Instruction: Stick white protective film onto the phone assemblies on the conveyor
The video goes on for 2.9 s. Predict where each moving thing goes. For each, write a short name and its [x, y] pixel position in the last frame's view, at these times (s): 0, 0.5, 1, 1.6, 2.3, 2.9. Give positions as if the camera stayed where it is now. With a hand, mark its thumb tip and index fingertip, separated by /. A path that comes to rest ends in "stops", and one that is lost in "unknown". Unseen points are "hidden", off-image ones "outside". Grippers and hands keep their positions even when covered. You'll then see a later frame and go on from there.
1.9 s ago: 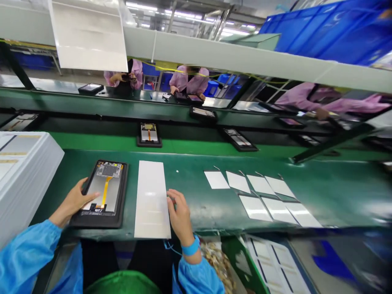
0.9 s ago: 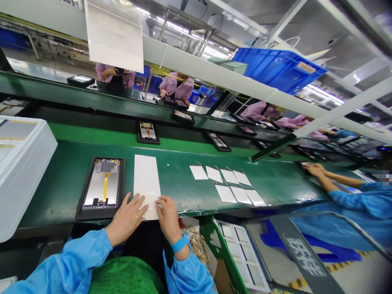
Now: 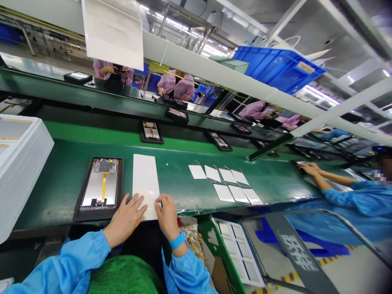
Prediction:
small translucent film strip: hidden hidden [156, 203] [148, 187] [101, 171] [100, 170]
left hand: [143, 217]/[148, 206] [143, 216]/[148, 207] [142, 216]/[148, 206] [143, 217]/[149, 205] [88, 183]/[97, 175] [92, 180]/[101, 172]
right hand: [160, 204]/[156, 201] [159, 205]/[156, 200] [158, 207]/[155, 199] [151, 184]/[155, 182] [106, 167]/[108, 164] [106, 167]/[108, 165]

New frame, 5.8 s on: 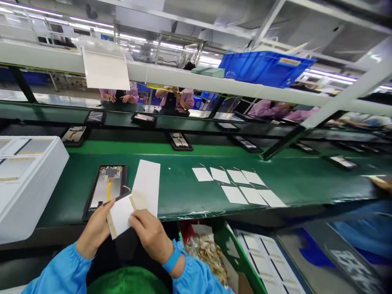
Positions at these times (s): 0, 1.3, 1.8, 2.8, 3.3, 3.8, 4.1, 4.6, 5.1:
flat white battery with black edge: [124, 214] [130, 213] [142, 235] [114, 233] [76, 222] [86, 199] [87, 198] [97, 194] [106, 187]
tan adhesive liner strips: [134, 204] [126, 221] [162, 209] hidden hidden hidden hidden hidden hidden
left hand: [116, 201]/[120, 200] [127, 198]/[133, 193] [132, 204]/[149, 211] [104, 219]/[106, 215] [68, 213]/[72, 208] [83, 190]/[83, 187] [81, 189]/[81, 186] [92, 184]/[90, 181] [103, 179]/[100, 177]

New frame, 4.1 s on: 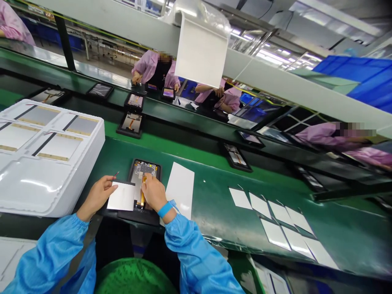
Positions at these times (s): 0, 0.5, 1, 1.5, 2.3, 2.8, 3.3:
flat white battery with black edge: [121, 196] [132, 194] [143, 190] [144, 190] [142, 191] stops
left hand: [118, 185]/[116, 180] [129, 183]/[125, 177] [140, 180]/[135, 175] [141, 180]/[136, 175] [138, 180]/[136, 175] [137, 180]/[136, 178] [138, 180]/[131, 172]
right hand: [145, 184]/[145, 176] [148, 180]/[147, 173] [166, 186]/[164, 183] [161, 190]/[156, 187] [152, 197]/[147, 192] stops

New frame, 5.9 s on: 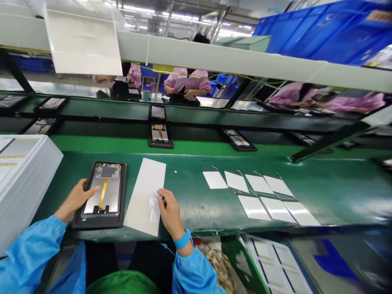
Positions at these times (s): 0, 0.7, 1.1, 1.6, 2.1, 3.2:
open black tablet assembly: [104, 194] [98, 202] stops
small translucent film strip: hidden [151, 214] [156, 212] [105, 182] [98, 185] [101, 181]
left hand: [96, 188]/[89, 183] [142, 238]/[149, 219] [142, 238]/[149, 219] [92, 212]/[105, 203] [86, 199]/[95, 190] [95, 193]/[101, 186]
right hand: [160, 199]/[156, 194] [155, 218]/[149, 213] [159, 208]/[160, 208] [108, 183]/[109, 179] [105, 179]/[104, 176] [107, 178]/[105, 176]

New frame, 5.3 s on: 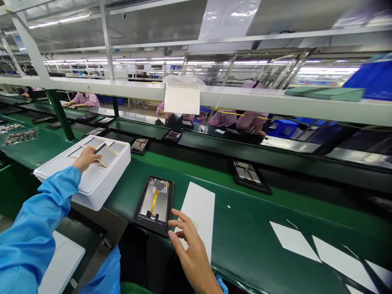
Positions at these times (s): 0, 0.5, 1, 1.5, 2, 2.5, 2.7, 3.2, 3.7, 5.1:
flat white battery with black edge: [107, 154] [152, 220] [162, 230] [170, 236] [174, 242] [190, 276] [197, 276] [192, 255] [143, 236] [155, 202]
tan adhesive liner strips: hidden [165, 219] [174, 229] [170, 236] [169, 248] [246, 272] outside hidden hidden hidden
left hand: [106, 151]/[99, 150] [150, 210]/[149, 201] [165, 222]/[168, 215] [170, 221]/[175, 214] [171, 222]/[178, 219] [184, 234]/[207, 257] [189, 237]/[214, 263] [180, 234]/[183, 224] [139, 225]/[140, 215] [156, 194]/[149, 190]
right hand: [174, 231]/[170, 226] [170, 243]/[162, 232] [179, 250]/[173, 249] [179, 255]/[169, 247] [167, 264]/[162, 259] outside outside [195, 272]/[196, 247] [152, 230]/[153, 213] [171, 200]/[168, 197]

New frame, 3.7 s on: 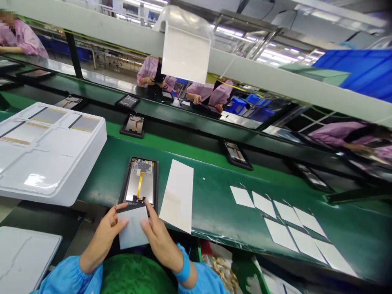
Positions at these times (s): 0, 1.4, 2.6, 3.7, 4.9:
open black tablet assembly: [140, 185] [140, 185] [140, 185] [140, 185] [195, 147]
flat white battery with black edge: [134, 226] [144, 184] [142, 184] [142, 185] [196, 146]
left hand: [128, 218]/[127, 204] [142, 177]/[134, 173] [139, 178]/[133, 174] [137, 179]/[133, 177] [186, 141]/[181, 138]
right hand: [143, 220]/[143, 201] [159, 182]/[156, 179] [150, 189]/[145, 185] [149, 191]/[145, 186] [198, 189]/[195, 184]

